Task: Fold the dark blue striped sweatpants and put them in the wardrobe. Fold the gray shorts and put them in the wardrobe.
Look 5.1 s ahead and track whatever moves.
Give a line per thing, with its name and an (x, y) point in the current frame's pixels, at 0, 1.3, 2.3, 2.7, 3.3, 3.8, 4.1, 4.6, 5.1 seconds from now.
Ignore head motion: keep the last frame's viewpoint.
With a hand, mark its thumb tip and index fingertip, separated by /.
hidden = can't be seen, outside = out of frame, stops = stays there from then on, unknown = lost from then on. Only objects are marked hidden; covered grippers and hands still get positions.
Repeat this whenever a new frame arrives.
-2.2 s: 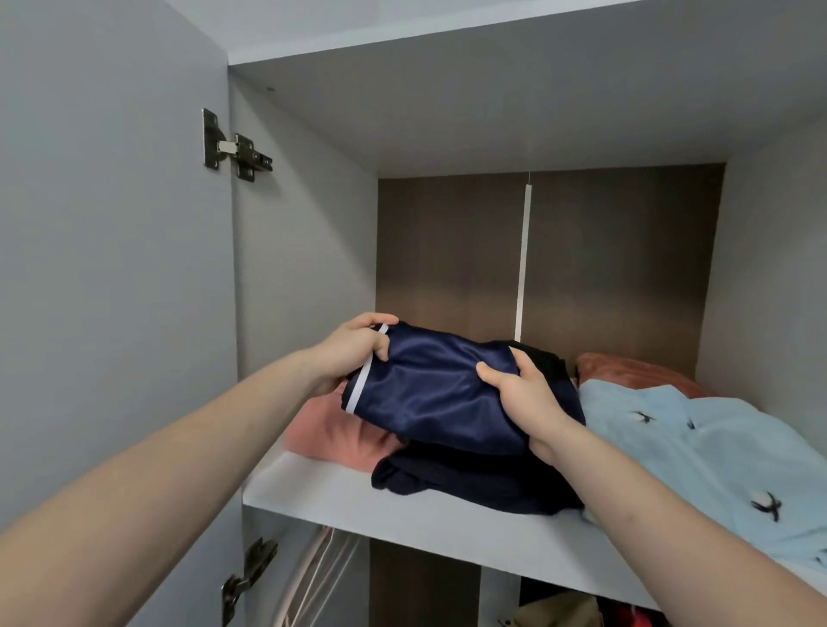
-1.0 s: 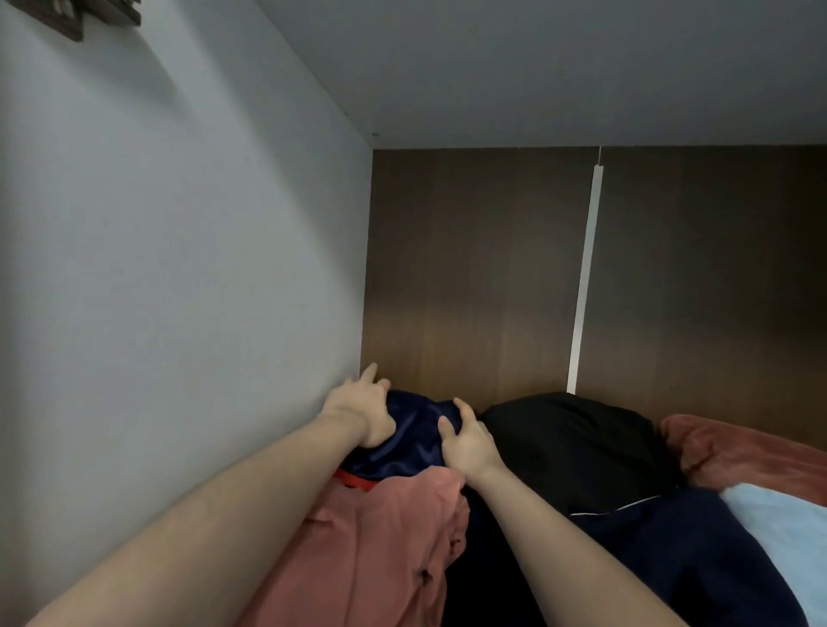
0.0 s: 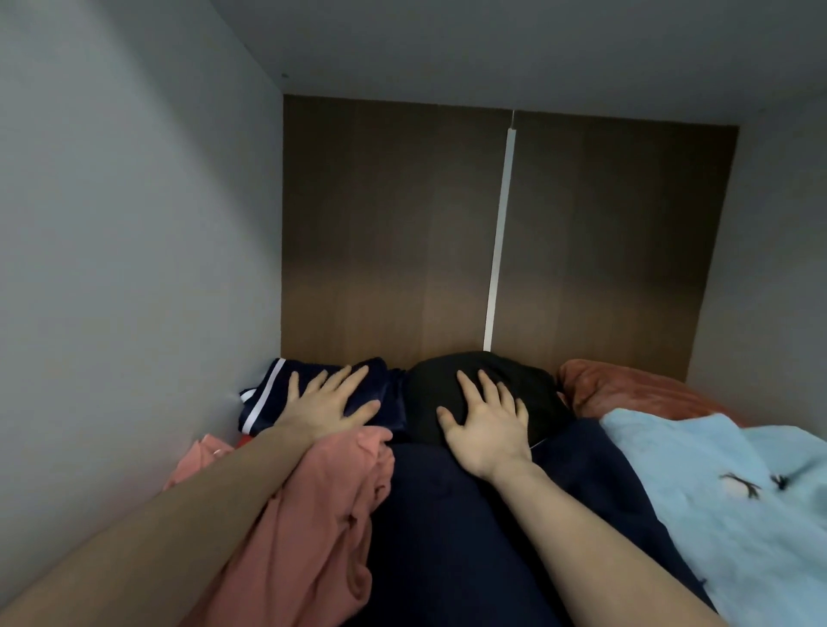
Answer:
left hand: (373, 398)/(363, 361) (565, 526)/(546, 444) unknown
right hand: (441, 404)/(460, 368) (582, 541)/(568, 462) unknown

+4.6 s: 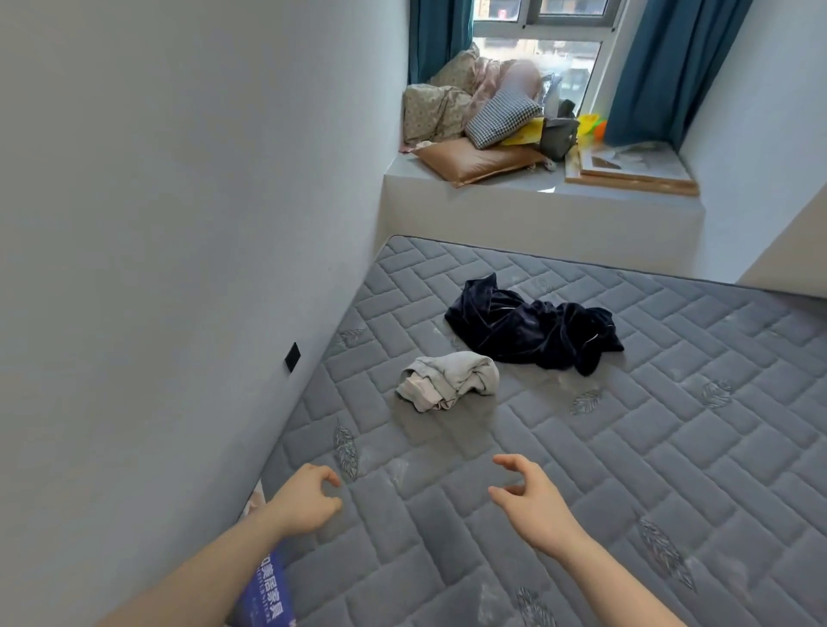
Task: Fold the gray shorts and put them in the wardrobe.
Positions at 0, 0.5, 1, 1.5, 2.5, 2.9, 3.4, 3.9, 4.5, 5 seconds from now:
gray shorts: (447, 379) (447, 379) (445, 378) (416, 415) outside (369, 597) (354, 513) (426, 479) outside outside
left hand: (338, 503)/(339, 485) (353, 492)/(344, 471) (352, 497)/(343, 466) (352, 489)/(339, 472) (373, 595)/(363, 601) (419, 485)/(382, 505) (305, 321)/(289, 328) (227, 349)/(247, 353) outside outside
right hand: (492, 484)/(492, 457) (433, 435)/(443, 412) (427, 390)/(432, 397) (419, 443)/(418, 448) outside (428, 579)/(483, 572) (449, 573)/(446, 570) (654, 469)/(618, 480) outside outside

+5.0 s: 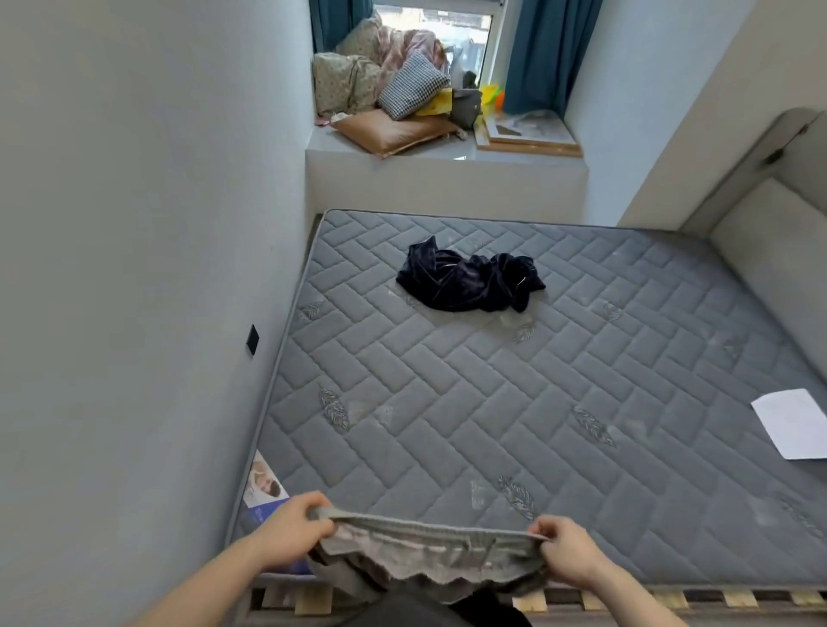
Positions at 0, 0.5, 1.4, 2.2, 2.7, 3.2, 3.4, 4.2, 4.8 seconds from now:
gray shorts: (426, 556) (456, 283) (436, 451) (464, 443) (473, 447) (476, 452) stops
left hand: (325, 537)/(328, 532) (341, 233)/(355, 217) (377, 527)/(376, 524) (459, 482)/(453, 454) (510, 522)/(509, 509) (485, 410)/(460, 411) (478, 410)/(475, 415) (473, 419)/(463, 396) (466, 392)/(463, 384)
right hand: (560, 556)/(535, 556) (593, 283)/(574, 269) (504, 539)/(493, 533) (517, 522)/(508, 506) (542, 520)/(531, 507) (517, 493)/(528, 494) (524, 495)/(528, 494) (527, 478)/(525, 480) (494, 400)/(498, 397)

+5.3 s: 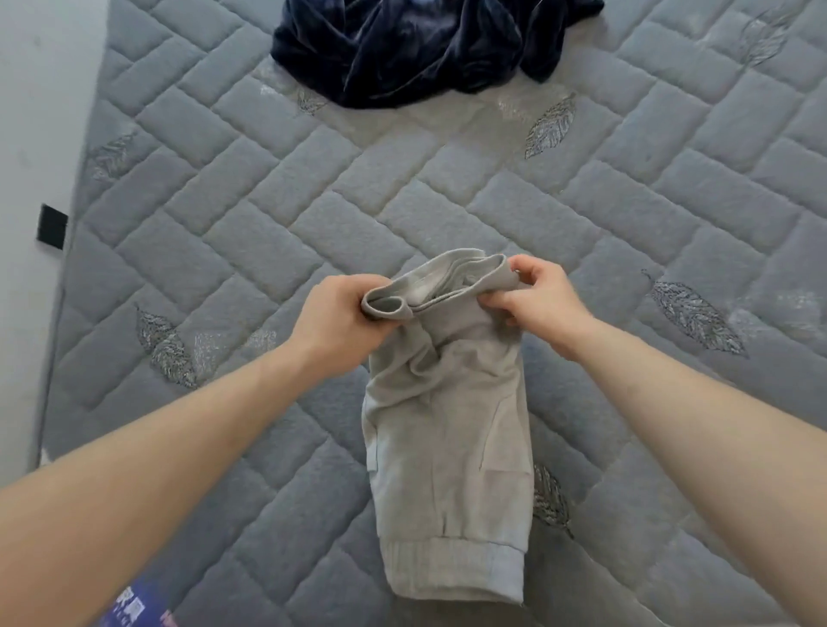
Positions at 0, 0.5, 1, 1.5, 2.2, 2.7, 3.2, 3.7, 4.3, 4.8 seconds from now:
gray shorts: (448, 420) (450, 471) (447, 474) (445, 502) (448, 508) (460, 496) (456, 518) (458, 536) outside hidden
left hand: (402, 312)/(397, 313) (384, 508)/(427, 464) (420, 460)/(389, 435) (384, 540)/(394, 522) (416, 493)/(417, 406) (389, 477)/(414, 452) (414, 526)/(385, 487) (431, 560)/(407, 518) outside/(423, 617) unknown
right hand: (480, 300)/(487, 285) (526, 463)/(511, 449) (502, 427)/(543, 418) (517, 541)/(528, 553) (482, 497)/(485, 406) (535, 496)/(510, 464) (512, 525)/(527, 500) (501, 536)/(526, 501) outside/(551, 607) unknown

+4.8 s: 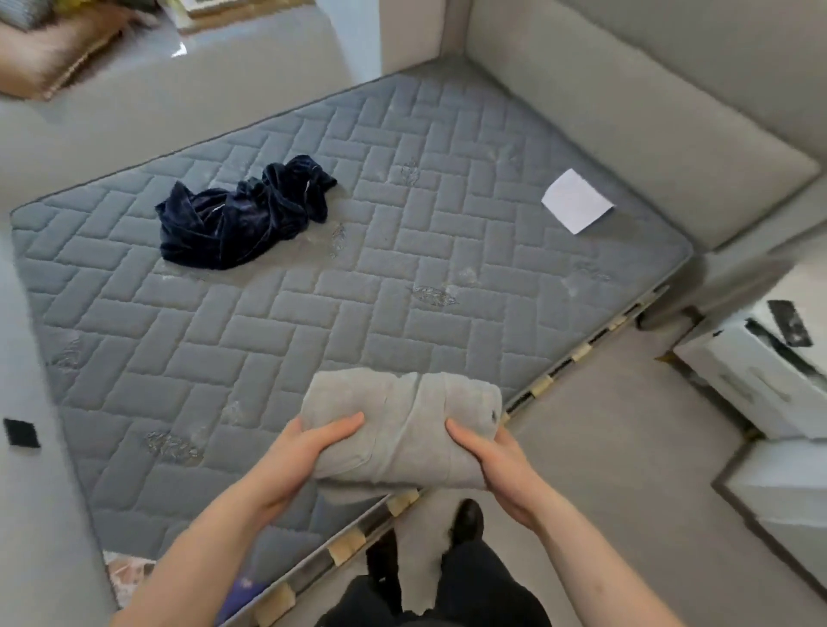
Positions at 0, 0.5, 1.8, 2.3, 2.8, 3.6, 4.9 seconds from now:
gray shorts: (402, 429) (734, 458) hidden hidden hidden hidden hidden
left hand: (368, 422)/(370, 414) (737, 448)/(657, 358) unknown
right hand: (449, 425)/(450, 410) outside/(814, 458) unknown

